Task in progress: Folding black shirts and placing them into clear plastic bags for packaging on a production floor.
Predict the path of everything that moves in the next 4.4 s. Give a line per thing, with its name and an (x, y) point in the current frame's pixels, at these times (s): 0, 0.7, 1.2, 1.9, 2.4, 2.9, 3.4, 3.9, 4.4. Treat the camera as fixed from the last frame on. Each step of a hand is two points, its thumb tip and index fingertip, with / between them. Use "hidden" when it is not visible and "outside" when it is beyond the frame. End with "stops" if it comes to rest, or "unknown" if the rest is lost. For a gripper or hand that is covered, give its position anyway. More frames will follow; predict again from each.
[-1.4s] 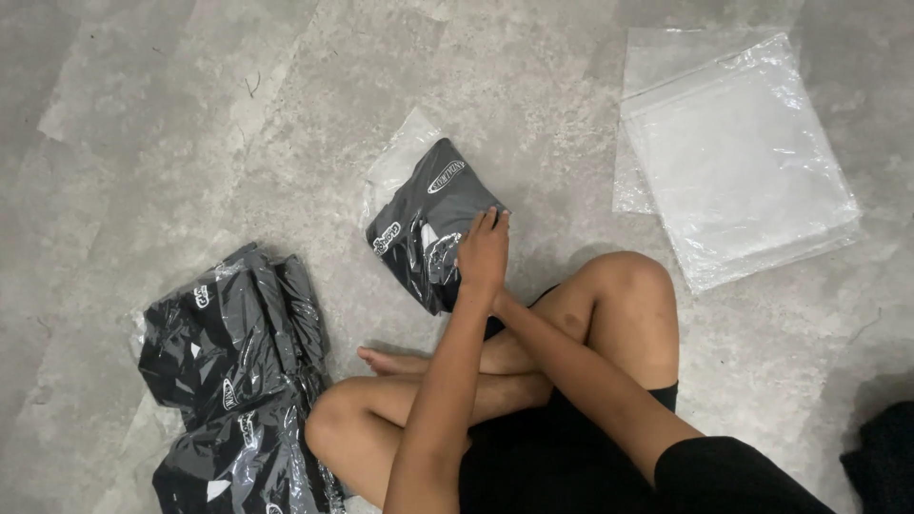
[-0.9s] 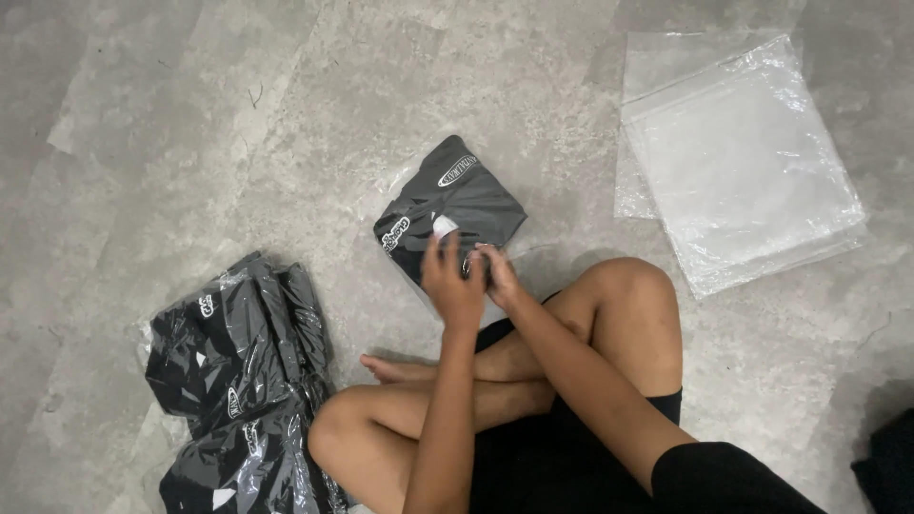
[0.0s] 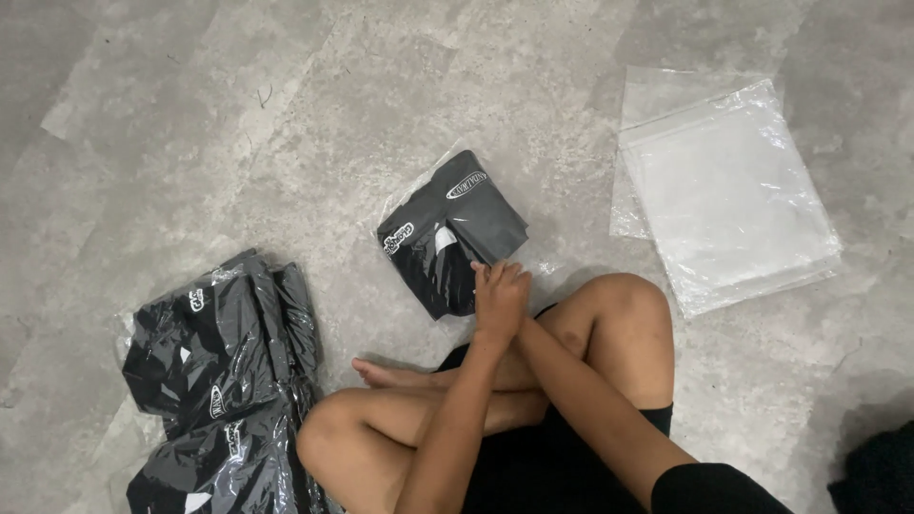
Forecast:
folded black and gray shirt in a clear plastic bag: (451, 234) (450, 227) (454, 232) (440, 219) (434, 227) (499, 174) (454, 227) (444, 226) (434, 225)
left hand: (513, 279)/(503, 267) (424, 298)/(418, 307) (432, 303)/(426, 304) (401, 291)/(384, 286) (400, 289)/(391, 283) (409, 286)/(407, 287) (408, 285)/(399, 285) (452, 301)/(449, 281) (454, 309)/(457, 281)
right hand: (479, 284)/(480, 263) (470, 331)/(467, 348) (515, 245)/(522, 246) (507, 243)/(520, 221) (477, 237)/(496, 231) (532, 170)/(530, 164) (433, 289)/(440, 267) (506, 279)/(507, 239) (490, 298)/(474, 281)

